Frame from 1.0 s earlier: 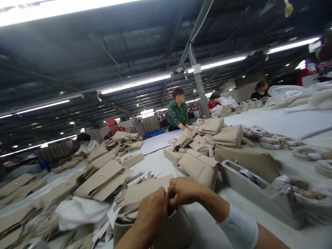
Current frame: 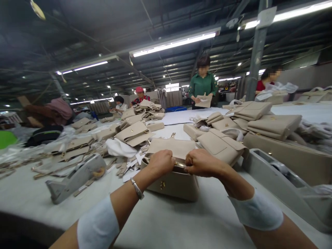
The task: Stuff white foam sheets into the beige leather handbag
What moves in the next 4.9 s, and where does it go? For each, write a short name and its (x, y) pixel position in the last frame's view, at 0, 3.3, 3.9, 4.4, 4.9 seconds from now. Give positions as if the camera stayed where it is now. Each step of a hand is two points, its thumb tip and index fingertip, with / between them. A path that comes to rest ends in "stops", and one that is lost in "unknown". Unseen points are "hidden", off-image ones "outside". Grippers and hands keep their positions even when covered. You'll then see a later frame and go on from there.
beige leather handbag: (135, 133) (135, 133) (135, 133) (130, 127) (148, 145)
left hand: (173, 158)/(170, 161) (150, 160)/(150, 164) (149, 163)/(146, 164) (146, 161)/(146, 164) (131, 161)/(125, 155)
right hand: (187, 169)/(192, 171) (175, 133)/(172, 130) unknown

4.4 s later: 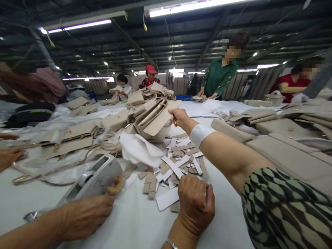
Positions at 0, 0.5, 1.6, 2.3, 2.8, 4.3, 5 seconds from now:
beige leather handbag: (157, 119) (251, 176) outside outside outside (213, 213) outside
white foam sheet: (140, 150) (140, 150) (140, 150) (140, 150) (140, 150) hidden (220, 159)
left hand: (206, 185)/(207, 192) (228, 220)/(229, 216) (229, 231)/(233, 219) (231, 220)/(233, 216) (234, 223)/(234, 220) (212, 201)/(206, 184) (198, 195)/(200, 177)
right hand: (169, 111)/(169, 109) (247, 125)/(242, 124) (237, 185)/(227, 177) (257, 243)/(262, 232) outside unknown

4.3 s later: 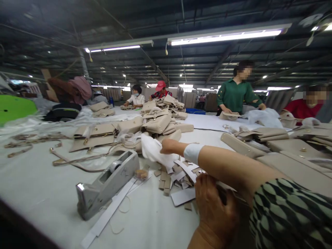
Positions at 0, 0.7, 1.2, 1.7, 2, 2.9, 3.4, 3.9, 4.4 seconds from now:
beige leather handbag: (228, 204) outside outside outside outside outside outside outside outside
white foam sheet: hidden (239, 166) (234, 176) (231, 183) (228, 181) (225, 188) (226, 188) (226, 189) (248, 170)
left hand: (227, 194)/(222, 180) (219, 177)/(218, 171) (251, 199)/(223, 171) (259, 215)/(210, 163) (260, 219)/(216, 168) (227, 180)/(217, 174) (233, 189)/(215, 170) (230, 185)/(210, 166) (240, 193)/(233, 189)

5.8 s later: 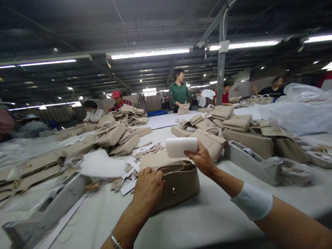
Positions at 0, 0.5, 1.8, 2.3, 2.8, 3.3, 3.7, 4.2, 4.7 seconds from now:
beige leather handbag: (174, 181) (174, 187) (171, 183) (166, 171) (170, 176) (166, 176) stops
white foam sheet: (181, 147) (170, 164) (175, 173) (174, 172) (169, 174) (172, 171) (169, 182) (166, 178) (167, 186)
left hand: (163, 180)/(161, 181) (160, 186)/(162, 187) (157, 179)/(158, 175) (154, 175)/(156, 175) (155, 180)/(159, 177) (158, 175)/(160, 175) (158, 176)/(159, 178) (156, 176)/(159, 176) (158, 178)/(161, 178)
right hand: (185, 152)/(187, 145) (180, 167)/(176, 160) (193, 179)/(186, 173) (188, 177)/(182, 167) (181, 183)/(174, 171) (181, 175)/(177, 170) (174, 183)/(173, 182) (172, 183)/(174, 175) (177, 192)/(181, 189)

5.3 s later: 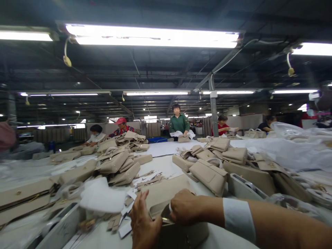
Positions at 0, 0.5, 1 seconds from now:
beige leather handbag: (175, 223) (175, 232) (176, 233)
white foam sheet: (171, 207) (175, 219) hidden
left hand: (154, 212)/(146, 193) (158, 207)/(158, 205) (157, 202)/(157, 200)
right hand: (172, 218)/(177, 214) (177, 234)/(183, 229) unknown

